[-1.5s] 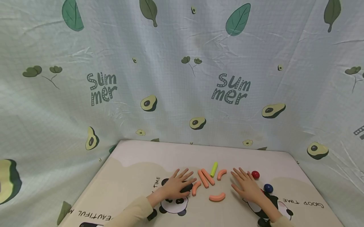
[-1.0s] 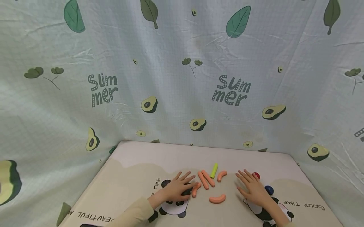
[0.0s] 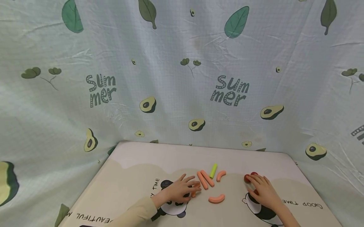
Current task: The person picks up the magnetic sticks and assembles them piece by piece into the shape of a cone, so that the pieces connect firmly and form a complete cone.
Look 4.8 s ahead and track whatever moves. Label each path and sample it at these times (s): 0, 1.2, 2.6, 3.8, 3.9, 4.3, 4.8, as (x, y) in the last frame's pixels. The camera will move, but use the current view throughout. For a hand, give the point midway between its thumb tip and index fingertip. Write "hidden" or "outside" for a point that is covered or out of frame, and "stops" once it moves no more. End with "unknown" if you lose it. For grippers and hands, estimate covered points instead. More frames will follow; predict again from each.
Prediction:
red magnetic ball: hidden (258, 194) (257, 194) (256, 192) (256, 192) (252, 190) (247, 189)
right hand: (245, 183) (251, 188) (254, 194) (252, 193) (252, 192) (248, 191) (242, 189)

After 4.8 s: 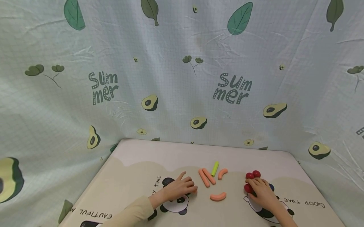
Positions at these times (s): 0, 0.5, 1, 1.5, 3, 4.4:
red magnetic ball: (248, 188) (241, 187) (233, 186) (226, 186) (210, 187) (204, 192)
left hand: (190, 194) (190, 190) (192, 190) (191, 192) (197, 188) (193, 192)
right hand: (244, 188) (236, 188) (230, 187) (222, 186) (206, 188) (203, 192)

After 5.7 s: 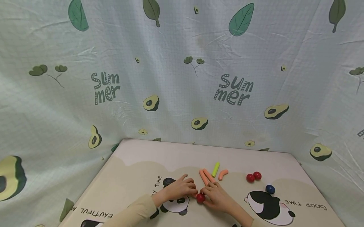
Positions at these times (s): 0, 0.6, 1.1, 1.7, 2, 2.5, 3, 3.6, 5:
left hand: (190, 196) (193, 195) (195, 194) (200, 198) stops
right hand: (199, 198) (201, 196) (205, 193) (210, 190) (212, 189) (211, 191) (211, 195) (213, 200) (214, 197)

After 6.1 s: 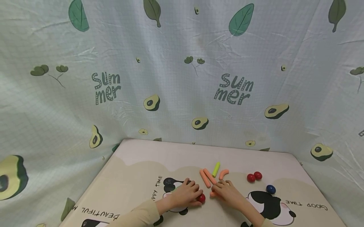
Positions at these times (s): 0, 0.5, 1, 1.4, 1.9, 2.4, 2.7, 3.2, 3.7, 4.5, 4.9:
curved salmon magnetic stick: (215, 195) (214, 195) (212, 197) (210, 198) (209, 201) (208, 201) (208, 203) stops
right hand: (211, 194) (210, 195) (208, 196) (207, 197) (204, 200) (204, 201) (204, 203) (204, 204) (205, 205) (218, 195) (227, 191)

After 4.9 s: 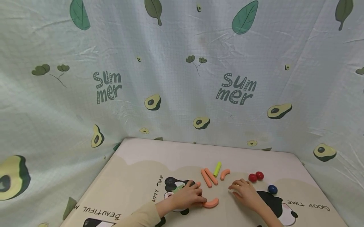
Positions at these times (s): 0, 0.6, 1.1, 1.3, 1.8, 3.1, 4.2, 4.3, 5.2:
red magnetic ball: (253, 178) hidden hidden hidden (251, 179) (250, 178) (240, 184) (238, 185) (226, 191)
right hand: (228, 191) (244, 181) (249, 178) (250, 177) (248, 178) (246, 178) (236, 186) (234, 186) (222, 192)

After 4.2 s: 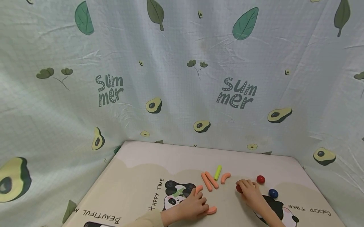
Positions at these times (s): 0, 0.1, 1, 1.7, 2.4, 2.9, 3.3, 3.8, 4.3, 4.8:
red magnetic ball: (240, 188) (238, 189) (227, 195) (219, 200) (213, 201) (211, 202) (211, 203) (209, 207) (207, 207) (205, 207)
curved salmon magnetic stick: (211, 211) (211, 212) (209, 212) (206, 210) (204, 209) (204, 209) (203, 209) (202, 210) (199, 210) (197, 210)
left hand: (204, 211) (204, 212) (204, 211) (201, 209) (199, 209) (199, 208) (202, 208) (199, 210) (197, 210) (196, 209)
right hand: (236, 190) (234, 190) (222, 196) (214, 199) (208, 201) (206, 203) (206, 204) (206, 207) (206, 208) (212, 200)

